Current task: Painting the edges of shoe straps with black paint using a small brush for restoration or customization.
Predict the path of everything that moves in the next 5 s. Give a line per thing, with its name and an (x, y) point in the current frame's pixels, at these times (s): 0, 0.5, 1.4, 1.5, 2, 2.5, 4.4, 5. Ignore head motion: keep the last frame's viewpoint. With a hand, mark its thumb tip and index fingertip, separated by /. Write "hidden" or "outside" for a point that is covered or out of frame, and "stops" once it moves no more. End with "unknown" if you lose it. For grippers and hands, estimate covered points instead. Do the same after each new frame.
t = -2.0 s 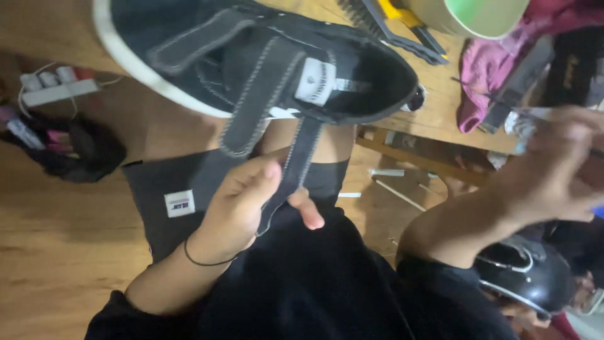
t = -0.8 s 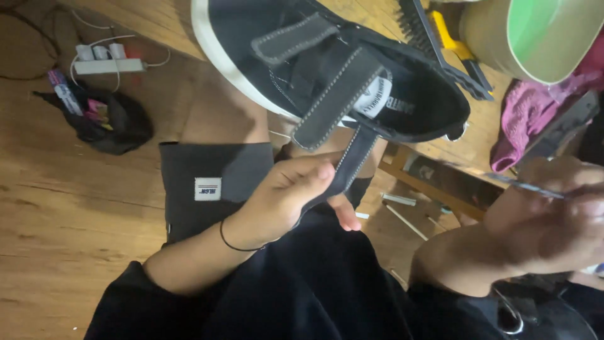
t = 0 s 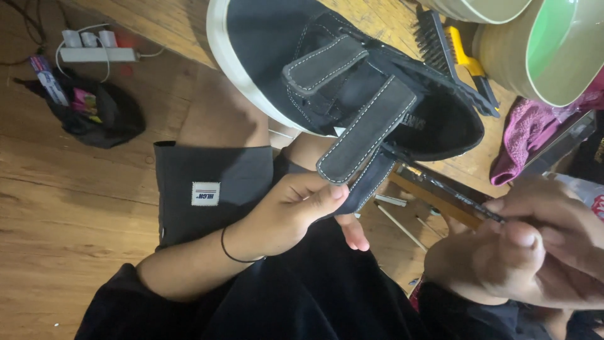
thin black paintbrush: (481, 209) (481, 212) (478, 214) (476, 212) (481, 209) (475, 214) hidden (516, 183)
left hand: (349, 187)/(358, 242) (349, 187)/(360, 243) (346, 186)/(358, 225) (346, 185)/(356, 228) (348, 186)/(355, 235) (346, 187)/(354, 234) (341, 187)/(366, 199) (340, 182)/(350, 228)
right hand: (531, 223)/(513, 224) (525, 234)/(530, 234) (512, 233)/(502, 222) (505, 229)/(495, 226) (526, 235)/(541, 242) (502, 245)/(523, 239) unknown

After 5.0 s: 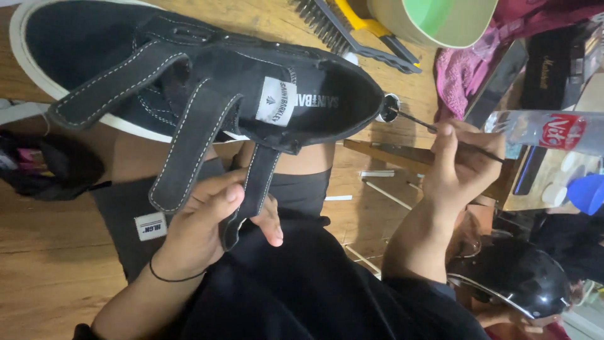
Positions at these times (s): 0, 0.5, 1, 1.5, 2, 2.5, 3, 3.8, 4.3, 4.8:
thin black paintbrush: (448, 135) (489, 129) (433, 143) (393, 147) (395, 156) (398, 161) (393, 171) (372, 202) (394, 69) (339, 67)
black velcro-strap sneaker with white sole: (203, 80) (210, 87) (222, 90) (224, 88) (223, 87) (222, 88) (221, 87) (218, 85) (217, 84) (223, 82)
left hand: (240, 188)/(273, 229) (242, 188)/(280, 210) (244, 188)/(278, 166) (247, 188)/(276, 151) (244, 188)/(278, 159) (245, 189)/(279, 164) (243, 188)/(281, 167) (246, 186)/(285, 180) (244, 185)/(282, 222) (242, 185)/(287, 171)
right hand: (453, 126)/(459, 139) (493, 126)/(522, 121) (469, 134)/(453, 136) (421, 138)/(422, 132) (415, 148)/(412, 152) (429, 156)/(408, 154) (420, 174)/(402, 160) (392, 206)/(384, 195) (427, 71)/(387, 82) (331, 61)/(342, 45)

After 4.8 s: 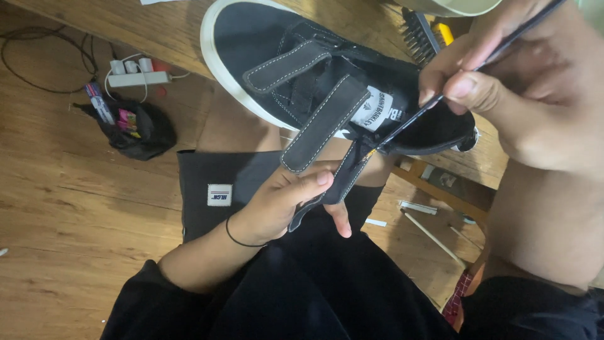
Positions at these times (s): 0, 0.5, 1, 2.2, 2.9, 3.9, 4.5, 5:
thin black paintbrush: (455, 87) (470, 83) hidden outside (486, 91) (489, 91) (490, 94) (492, 96)
left hand: (328, 173)/(367, 172) (329, 174)/(364, 188) (328, 174)/(349, 214) (326, 171)/(332, 198) (326, 170)/(352, 191) (327, 170)/(358, 181) (327, 170)/(345, 198) (327, 172)/(348, 199)
right hand: (450, 81)/(462, 69) (470, 75)/(485, 69) unknown

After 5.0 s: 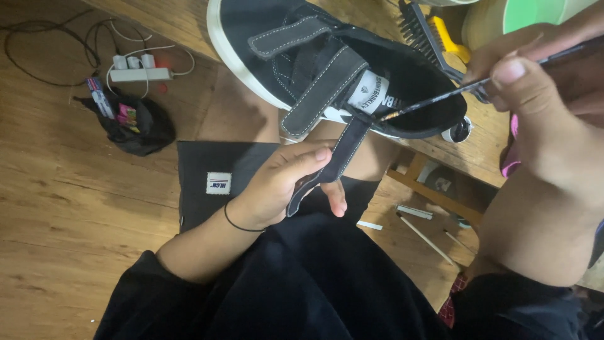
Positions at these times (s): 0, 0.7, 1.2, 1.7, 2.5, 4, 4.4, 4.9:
thin black paintbrush: (486, 80) (484, 84) (474, 107) (470, 129) (473, 105) (463, 84) (464, 76) (470, 77)
left hand: (327, 152)/(347, 179) (327, 152)/(339, 184) (327, 151)/(336, 187) (327, 152)/(357, 165) (327, 152)/(346, 179) (327, 152)/(358, 166) (327, 152)/(356, 169) (327, 151)/(355, 170)
right hand: (502, 65)/(479, 93) (497, 70)/(482, 94) (489, 96)/(476, 112) (494, 124)/(475, 127) (506, 92)/(486, 124) (479, 63)/(453, 84) (478, 58)/(460, 75) (492, 51)/(476, 75)

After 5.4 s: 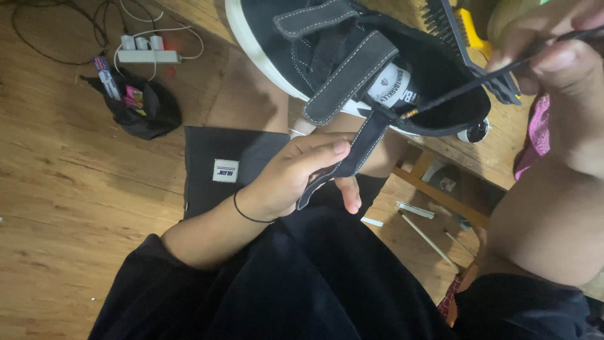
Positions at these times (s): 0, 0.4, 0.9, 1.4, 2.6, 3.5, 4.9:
thin black paintbrush: (500, 72) (497, 70) (494, 75) (489, 132) outside outside (555, 139)
black velcro-strap sneaker with white sole: (355, 60) (356, 60) (355, 61) (351, 67) (346, 73) (361, 104) (354, 71)
left hand: (344, 146)/(367, 170) (346, 145)/(369, 170) (344, 147)/(372, 168) (346, 148)/(330, 180) (340, 143)/(361, 159) (329, 153)/(377, 129) (328, 154)/(368, 137)
right hand: (529, 52)/(495, 69) (529, 55)/(507, 75) (522, 55)/(495, 77) (526, 128)/(496, 132) outside outside outside

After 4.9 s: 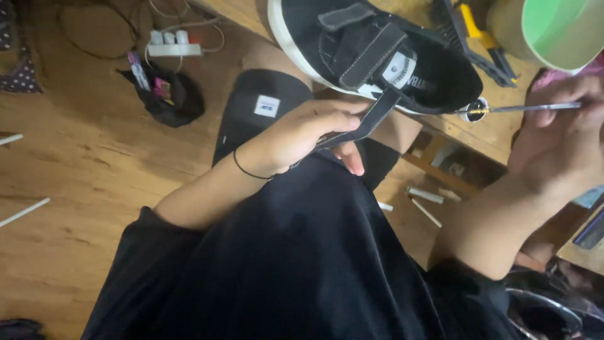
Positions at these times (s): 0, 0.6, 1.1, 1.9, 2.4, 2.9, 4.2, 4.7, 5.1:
thin black paintbrush: (538, 108) (492, 66) (520, 111) (548, 155) (533, 150) (471, 121) (458, 182) (434, 186) (433, 176)
black velcro-strap sneaker with white sole: (373, 55) (371, 43) (379, 44) (384, 33) (376, 43) (378, 44) (377, 37) (379, 32) (380, 31)
left hand: (353, 119)/(383, 109) (357, 117)/(391, 112) (357, 119)/(381, 132) (362, 111)/(363, 157) (354, 114)/(365, 151) (356, 113)/(368, 145) (358, 112)/(367, 148) (361, 108)/(373, 148) (362, 108)/(372, 150)
right hand: (591, 119)/outside (500, 61)/(534, 44) unknown

